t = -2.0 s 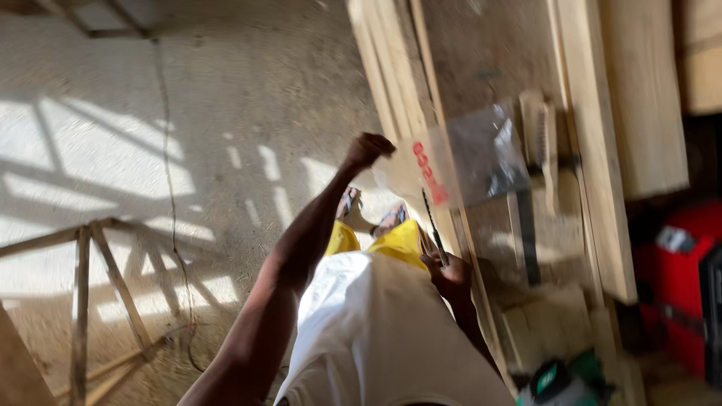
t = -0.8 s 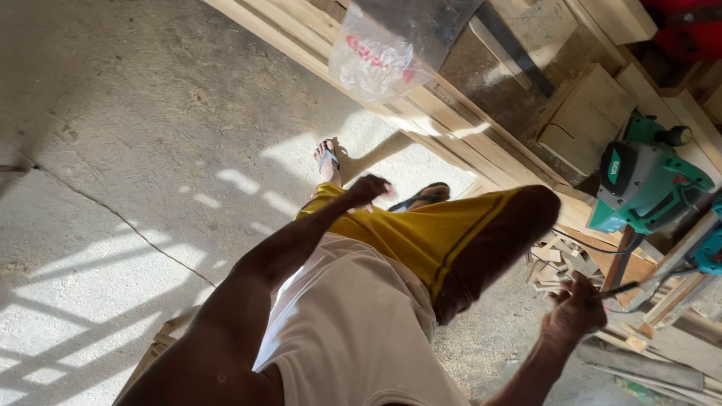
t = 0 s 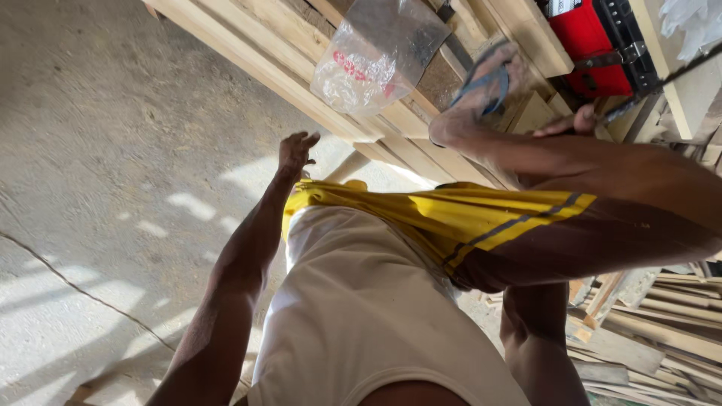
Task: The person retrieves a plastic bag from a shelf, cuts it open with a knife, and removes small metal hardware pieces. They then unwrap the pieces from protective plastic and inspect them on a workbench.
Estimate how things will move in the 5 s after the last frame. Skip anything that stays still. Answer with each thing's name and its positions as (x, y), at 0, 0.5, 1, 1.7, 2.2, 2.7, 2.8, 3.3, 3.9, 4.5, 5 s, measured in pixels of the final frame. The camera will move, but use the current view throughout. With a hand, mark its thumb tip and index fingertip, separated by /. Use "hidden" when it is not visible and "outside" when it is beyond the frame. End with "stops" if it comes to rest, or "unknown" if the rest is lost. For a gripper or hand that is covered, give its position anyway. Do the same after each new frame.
serrated knife with dark handle: (632, 101) (624, 95) (508, 28) (434, 16) (392, 36) (396, 39) (396, 41) (388, 45) (385, 59) (375, 62) (386, 74)
left hand: (325, 126)/(313, 124) (356, 84)/(354, 92) (308, 119)/(297, 120) (344, 49)/(345, 55) (343, 52)/(344, 57) (339, 44)/(352, 34) (342, 49)/(353, 40) (344, 58)/(358, 42) (342, 57)/(357, 46) (347, 57)/(360, 40) (346, 57)/(361, 40)
right hand: (524, 236)/(515, 236) (534, 237)/(521, 238) (512, 55)/(500, 62) (488, 19)/(458, 5) (427, 49)/(407, 28) (430, 55)/(412, 33) (429, 56)/(412, 35) (420, 74)/(404, 43) (419, 90)/(399, 55) (409, 89)/(392, 56) (419, 98)/(400, 65)

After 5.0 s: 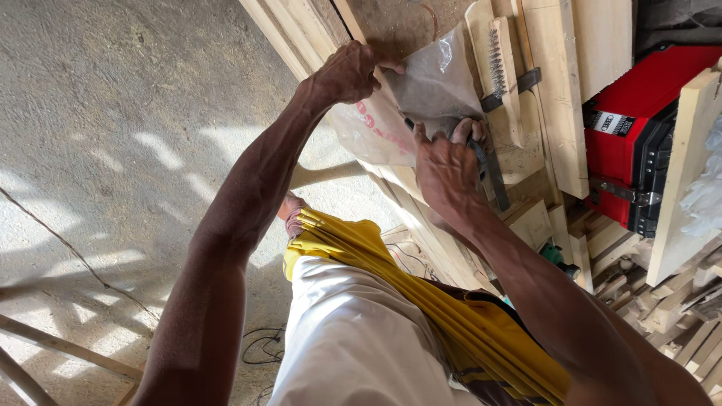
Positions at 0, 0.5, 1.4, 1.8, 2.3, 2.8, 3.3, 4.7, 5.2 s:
clear plastic bag with red lettering: (406, 101) (401, 104) (405, 108) (411, 109) (404, 125) (397, 137) (390, 144) (364, 150) (289, 91)
serrated knife with dark handle: (410, 123) (427, 145) (444, 160) (437, 152) (437, 150) (443, 157) (440, 155) (453, 170) (410, 66)
left hand: (376, 82)/(398, 72) (378, 86)/(398, 74) (379, 77)/(405, 71) (382, 81)/(396, 79) (375, 97)/(389, 98) (368, 107)/(382, 108) (364, 116)/(378, 117) (313, 118)/(331, 122) (251, 137)/(248, 115)
right hand: (434, 163)/(428, 120) (445, 182)/(437, 137) (470, 191)/(458, 155) (462, 171)/(446, 141) (458, 165)/(454, 128) (471, 178)/(460, 152) (469, 172)/(459, 139) (475, 198)/(478, 191) (410, 118)/(423, 105)

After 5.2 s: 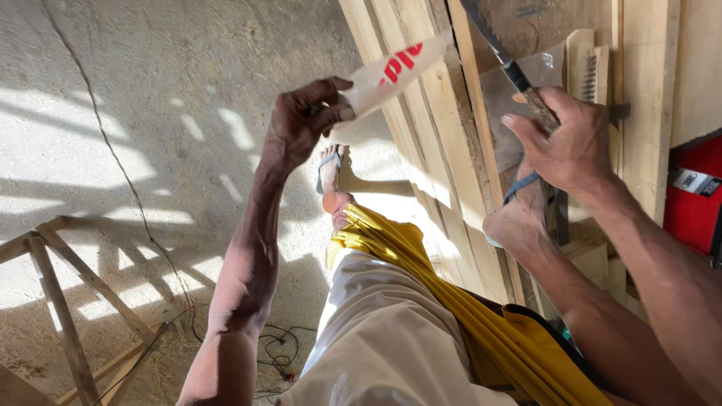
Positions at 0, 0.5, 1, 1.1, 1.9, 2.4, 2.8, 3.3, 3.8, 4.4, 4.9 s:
clear plastic bag with red lettering: (393, 74) (313, 158) (240, 158) (229, 161) (216, 275) (226, 356) outside outside outside outside outside
serrated knife with dark handle: (511, 70) (325, 53) (184, 72) (158, 78) (130, 199) (138, 217) (108, 378) outside outside outside outside
left hand: (347, 108)/(350, 88) (289, 136)/(291, 121) (218, 149)/(225, 138) (209, 155)/(205, 138) (205, 296)/(207, 295) (216, 373)/(222, 369) outside outside outside outside outside
right hand: (499, 118)/(514, 109) (332, 118)/(337, 116) (238, 132)/(243, 121) (220, 128)/(227, 121) (179, 205)/(185, 204) (141, 223)/(146, 220) (106, 380)/(109, 379) outside outside outside outside

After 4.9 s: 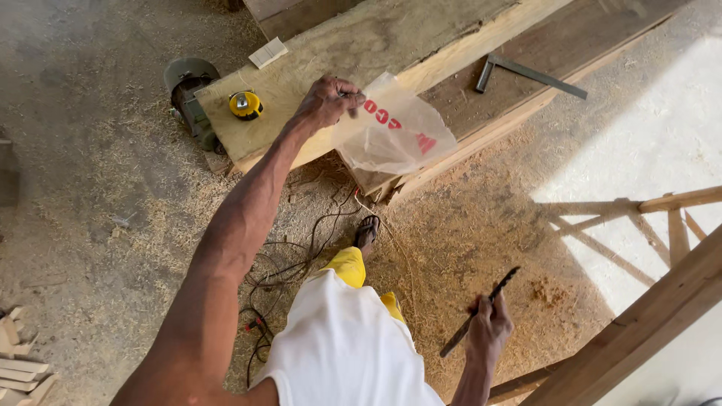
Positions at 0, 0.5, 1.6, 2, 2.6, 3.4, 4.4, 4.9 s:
clear plastic bag with red lettering: (395, 127) (400, 63) (381, 72) (385, 63) (377, 57) (380, 71) (381, 82) (381, 78)
serrated knife with dark handle: (478, 312) (495, 202) (481, 82) (451, 60) (453, 54) (453, 52) (461, 36) (444, 34)
left hand: (365, 98)/(364, 101) (379, 37)/(372, 40) (385, 112)/(383, 117) (384, 92)/(389, 99) (367, 106)/(363, 121) (357, 55)/(359, 54) (366, 50)/(375, 42) (367, 48)/(377, 37)
right hand: (486, 297)/(493, 284) (504, 179)/(502, 169) (451, 67)/(445, 68) (447, 59)/(440, 54) (453, 34)/(448, 30) (421, 33)/(408, 37) (417, 41)/(416, 35) (399, 33)/(397, 25)

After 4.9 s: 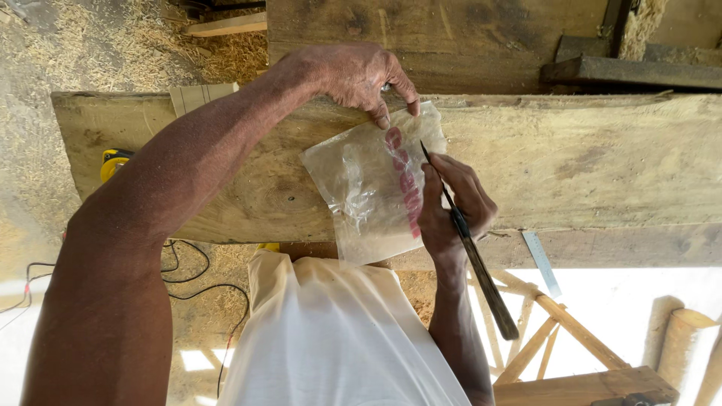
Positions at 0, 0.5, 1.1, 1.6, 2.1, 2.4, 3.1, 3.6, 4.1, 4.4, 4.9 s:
serrated knife with dark handle: (466, 235) (450, 197) (445, 194) (432, 196) (434, 200) (443, 207) (436, 197) (438, 206) (438, 219) (442, 237) (448, 259)
right hand: (430, 167)/(434, 160) (413, 133)/(415, 122) (408, 128)/(411, 119) (410, 130)/(410, 121) (413, 139)/(413, 129) (420, 139)/(418, 134) (413, 130)/(413, 122) (413, 141)/(414, 136) (416, 155)/(419, 149) (422, 170)/(424, 165) (429, 191)/(429, 188)

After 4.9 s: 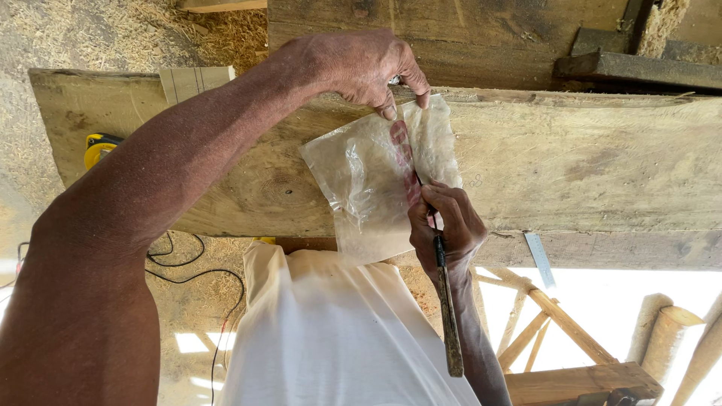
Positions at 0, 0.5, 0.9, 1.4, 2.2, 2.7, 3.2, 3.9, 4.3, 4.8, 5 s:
clear plastic bag with red lettering: (379, 180) (381, 175) (370, 179) (367, 181) (374, 180) (379, 176) (389, 175) (399, 186) (422, 186) (416, 171) (405, 105)
serrated knife with dark handle: (442, 266) (480, 267) (458, 193) (435, 200) (440, 245) (467, 268) (482, 216) (479, 166) (540, 205) (538, 246) (531, 221)
left hand: (394, 124)/(424, 105) (396, 122)/(425, 106) (381, 108)/(421, 101) (382, 114)/(423, 103) (394, 123)/(425, 104) (392, 104)/(415, 89) (383, 113)/(384, 103) (394, 122)/(407, 98) (413, 147)/(431, 138) (450, 169)/(465, 149) (429, 146)/(445, 138)
right hand: (426, 194)/(427, 192) (438, 189)/(437, 188) (419, 124)/(419, 116) (410, 127)/(412, 124) (420, 175)/(423, 169) (435, 201)/(433, 198) (473, 121)/(464, 106) (444, 107)/(448, 110) (505, 137)/(516, 136) (530, 156)/(536, 154) (522, 150)/(528, 143)

